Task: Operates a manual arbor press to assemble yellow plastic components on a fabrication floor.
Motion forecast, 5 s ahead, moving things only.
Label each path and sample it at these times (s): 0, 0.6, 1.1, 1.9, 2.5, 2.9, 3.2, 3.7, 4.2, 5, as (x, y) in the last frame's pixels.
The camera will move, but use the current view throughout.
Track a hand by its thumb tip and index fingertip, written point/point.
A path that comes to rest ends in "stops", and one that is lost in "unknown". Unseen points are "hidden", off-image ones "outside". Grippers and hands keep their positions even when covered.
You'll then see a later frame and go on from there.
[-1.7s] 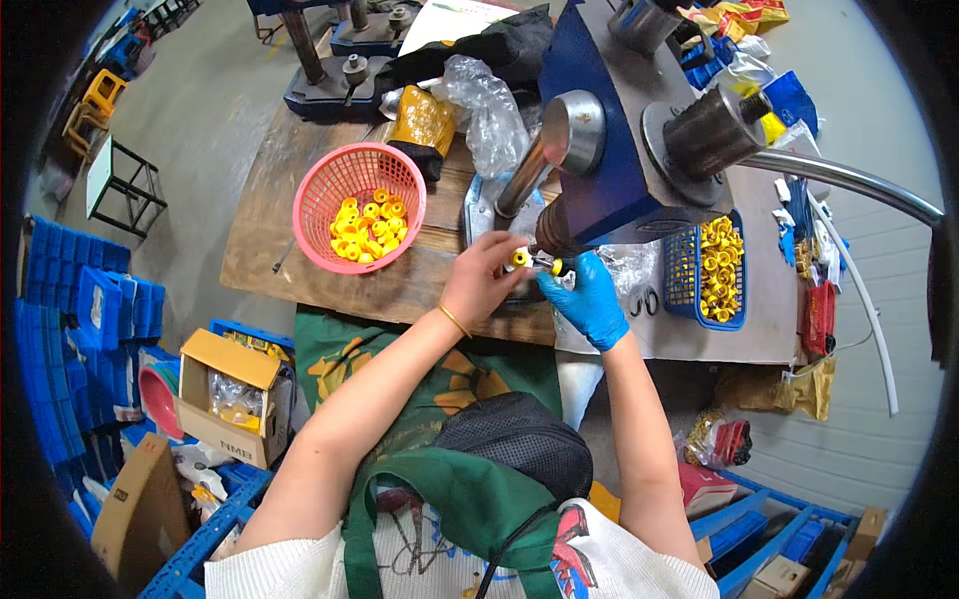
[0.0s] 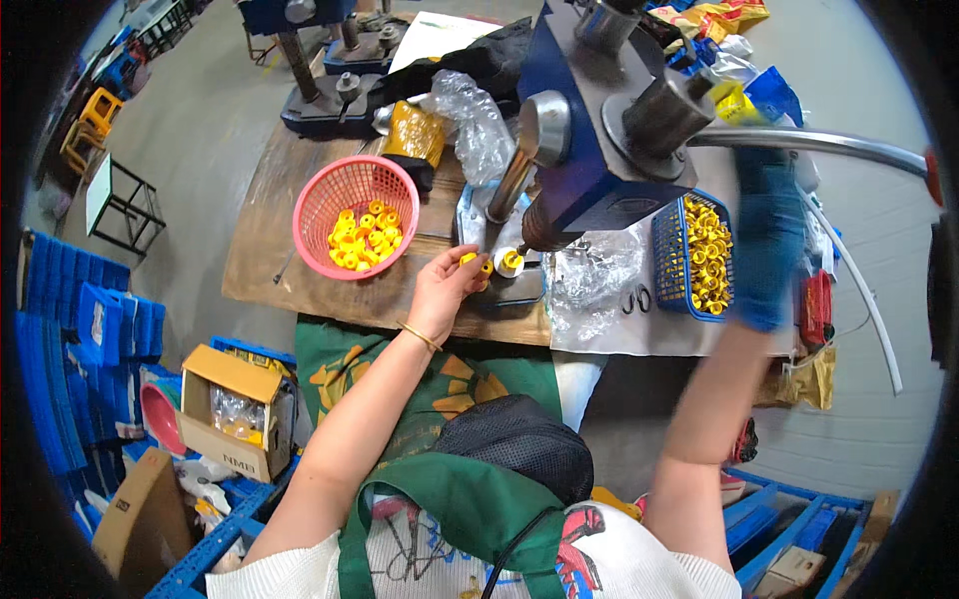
steel press lever with red knob: (824, 142) (824, 142) (824, 142) (824, 142) (824, 142) (786, 242) (697, 309) (838, 157) stops
yellow plastic cap: (511, 261) (690, 230) hidden hidden hidden hidden hidden hidden hidden hidden
yellow plastic cap: (469, 261) (522, 252) (528, 260) (519, 263) (519, 263) (519, 263) (519, 263) (506, 268) hidden hidden
yellow plastic cap: hidden hidden hidden (484, 257) (500, 272) (498, 273) (496, 274) (490, 264) (503, 252) (518, 260)
left hand: (487, 260)/(488, 245) (520, 267)/(506, 255) (517, 274)/(513, 247) (490, 267)/(486, 245) (502, 278)/(510, 246) (512, 285)/(521, 257) (500, 281)/(505, 252) (503, 269)/(503, 252) (510, 262)/(504, 241) (489, 273)/(482, 250)
right hand: (765, 229)/(748, 206) (680, 236)/(696, 224) (582, 252)/(579, 245) (531, 262)/(544, 258) (549, 265)/(552, 249) (868, 307)/(873, 230) (670, 383)/(686, 297) (549, 270)/(552, 251) (541, 267)/(552, 249) (518, 270)/(523, 247)

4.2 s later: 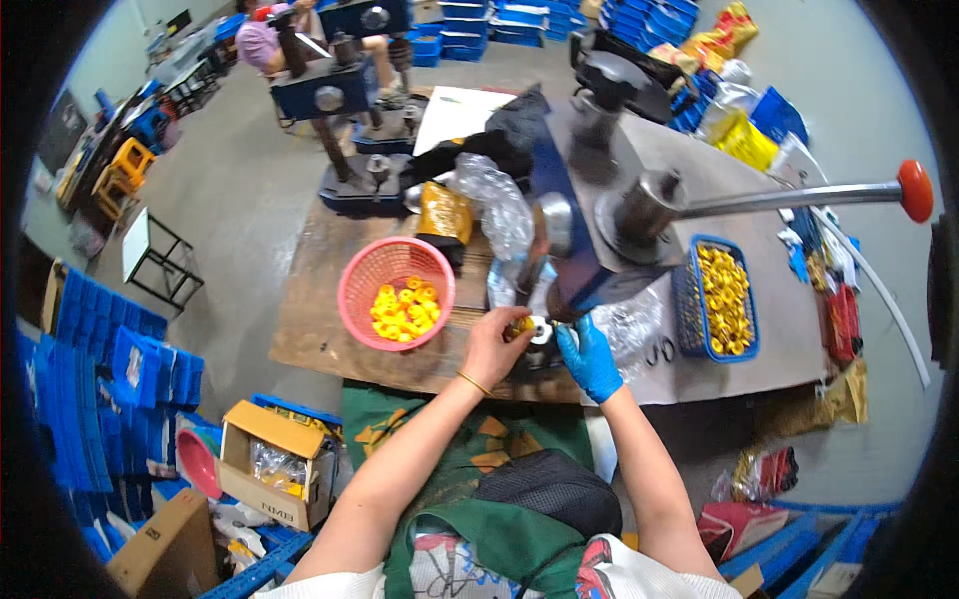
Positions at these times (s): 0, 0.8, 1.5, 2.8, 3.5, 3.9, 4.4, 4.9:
yellow plastic cap: hidden (510, 336) hidden (535, 331) stops
yellow plastic cap: hidden hidden hidden hidden (513, 339) (506, 329) (497, 314) (515, 333)
left hand: (532, 332)/(525, 313) (513, 343)/(505, 323) (526, 349)/(536, 319) (532, 340)/(528, 324) (499, 348)/(511, 336) (508, 347)/(516, 337) (492, 314)/(495, 314) (504, 325)/(512, 322)
right hand: (560, 333)/(569, 316) (539, 338)/(542, 317) (874, 186)/(841, 127) (618, 303)/(632, 289) (592, 300)/(590, 291) (556, 329)/(558, 321) (544, 338)/(550, 329) unknown

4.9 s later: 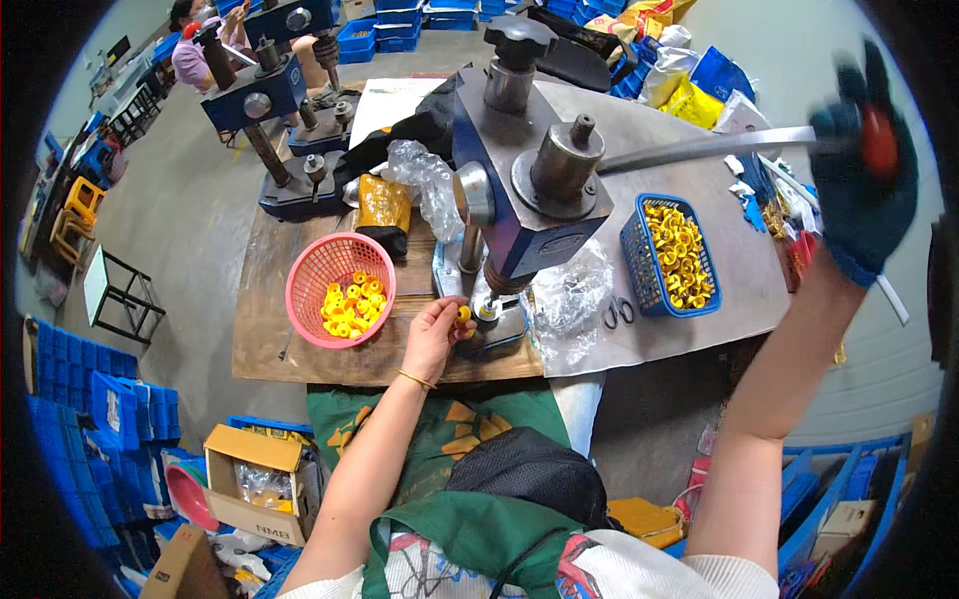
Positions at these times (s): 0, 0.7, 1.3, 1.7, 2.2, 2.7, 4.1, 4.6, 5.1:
yellow plastic cap: (463, 313) (457, 332) (481, 303) (488, 309) (487, 302) (484, 307) (484, 307) hidden hidden
yellow plastic cap: hidden hidden hidden hidden (464, 331) (461, 328) (457, 315) (484, 307) (486, 308)
left hand: (451, 306)/(459, 301) (452, 308)/(457, 305) (482, 310)/(472, 294) (466, 332)/(455, 315) (463, 343)/(459, 326) (461, 339)/(457, 326) (458, 323)/(454, 310) (482, 316)/(476, 300) (460, 326)/(461, 305)
right hand: (892, 162)/(851, 88) (652, 218)/(632, 189) (508, 302)/(514, 279) (504, 316)/(511, 299) (480, 314)/(483, 292) (796, 128)/(765, 82) (608, 226)/(590, 204) (574, 265)/(585, 247) (539, 283)/(526, 273)

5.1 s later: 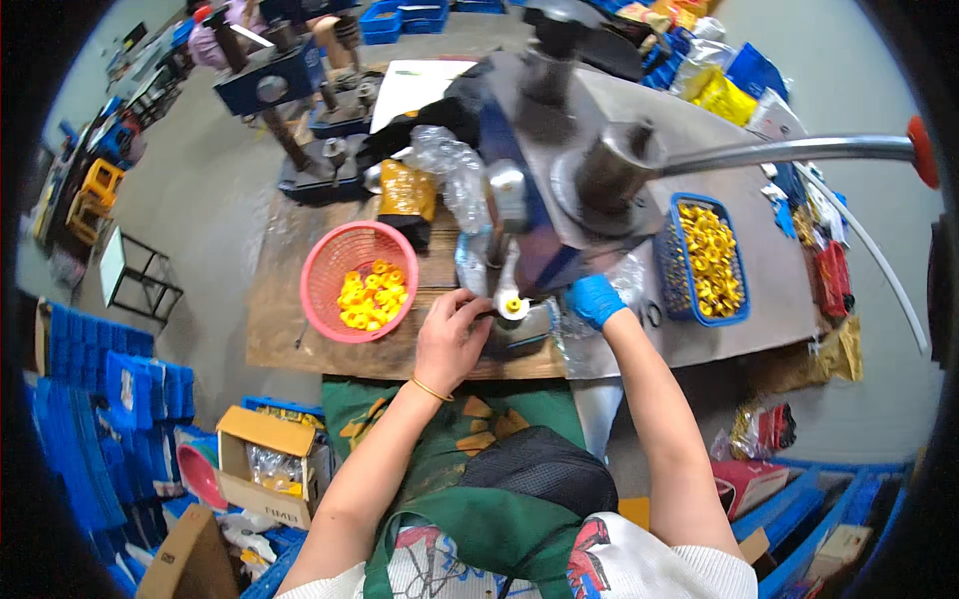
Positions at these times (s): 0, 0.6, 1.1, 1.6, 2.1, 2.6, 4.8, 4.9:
steel press lever with red knob: (802, 150) (802, 150) (802, 150) (802, 150) (666, 318) (790, 142) stops
yellow plastic cap: hidden hidden hidden hidden (371, 259) (413, 270) (510, 305) (510, 305)
left hand: (482, 324)/(484, 302) (399, 296)/(396, 278) (409, 307)/(409, 285) (409, 307)/(408, 287) (366, 257)/(372, 247) (404, 267)/(420, 262) (461, 309)/(476, 304) (465, 308)/(482, 304)
right hand: (566, 278)/(553, 267) (553, 292)/(550, 281) (515, 315)/(519, 298) (853, 155)/(816, 90) (656, 399)/(673, 321) (653, 225)/(646, 199) (795, 221)/(768, 184) (635, 234)/(621, 212)

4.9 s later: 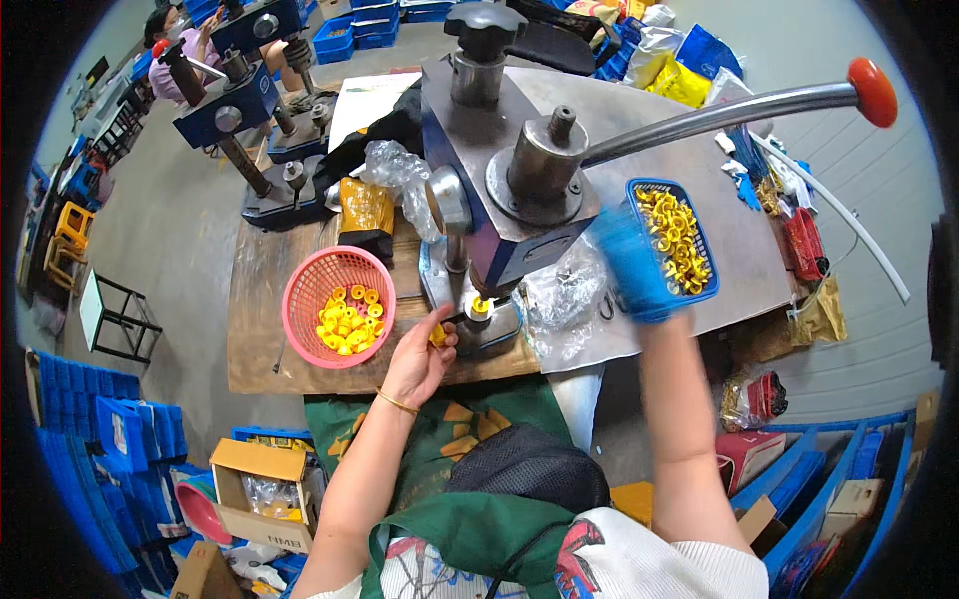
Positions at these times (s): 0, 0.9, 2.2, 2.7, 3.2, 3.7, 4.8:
steel press lever with red knob: (734, 112) (734, 112) (734, 112) (624, 307) (743, 115) (743, 115) (713, 246)
yellow plastic cap: (437, 335) (475, 305) (476, 310) (476, 310) (481, 307) (506, 303) hidden
yellow plastic cap: hidden (450, 315) (436, 326) (455, 321) (454, 311) (477, 306) (479, 306)
left hand: (434, 313)/(450, 308) (473, 313)/(462, 308) (451, 318)/(450, 302) (451, 309)/(456, 304) (454, 317)/(456, 304) (476, 314)/(470, 304) (442, 320)/(451, 309)
right hand: (588, 222)/(574, 202) (554, 272)/(556, 266) (707, 125)/(692, 77) (631, 384)/(643, 286) (497, 320)/(491, 298) (505, 309)/(510, 288) (861, 251)/(850, 167)

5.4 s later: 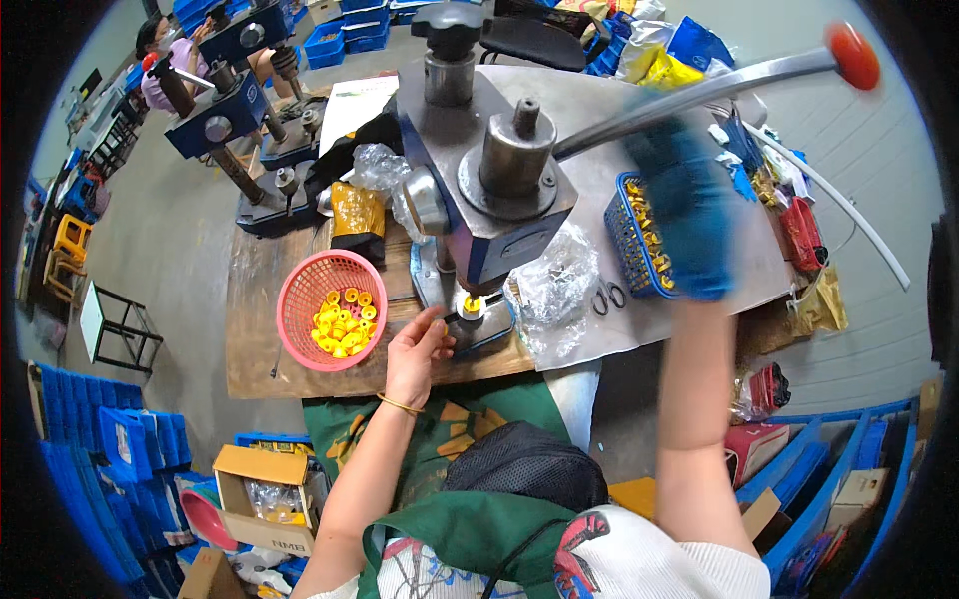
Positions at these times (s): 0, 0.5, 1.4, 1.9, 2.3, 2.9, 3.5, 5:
steel press lever with red knob: (707, 91) (707, 91) (707, 91) (707, 91) (707, 91) (707, 91) (663, 293) (745, 108)
yellow plastic cap: (472, 304) (545, 259) hidden hidden hidden hidden hidden hidden
yellow plastic cap: (445, 329) (442, 316) (472, 302) (472, 306) (472, 306) (472, 306) (472, 306) hidden
yellow plastic cap: hidden hidden hidden (451, 309) (450, 312) (461, 324) (449, 320) (479, 300)
left hand: (444, 321)/(445, 309) (445, 321)/(440, 307) (472, 311)/(462, 295) (456, 318)/(448, 301) (453, 322)/(445, 305) (464, 335)/(458, 301) (457, 329)/(447, 305) (448, 326)/(443, 306)
right hand: (701, 190)/(675, 159) (542, 270)/(553, 243) (563, 266)/(560, 263) (514, 283)/(508, 274) (484, 301)/(493, 297) (768, 97)/(718, 42) (683, 378)/(676, 261) (486, 306)/(483, 284)

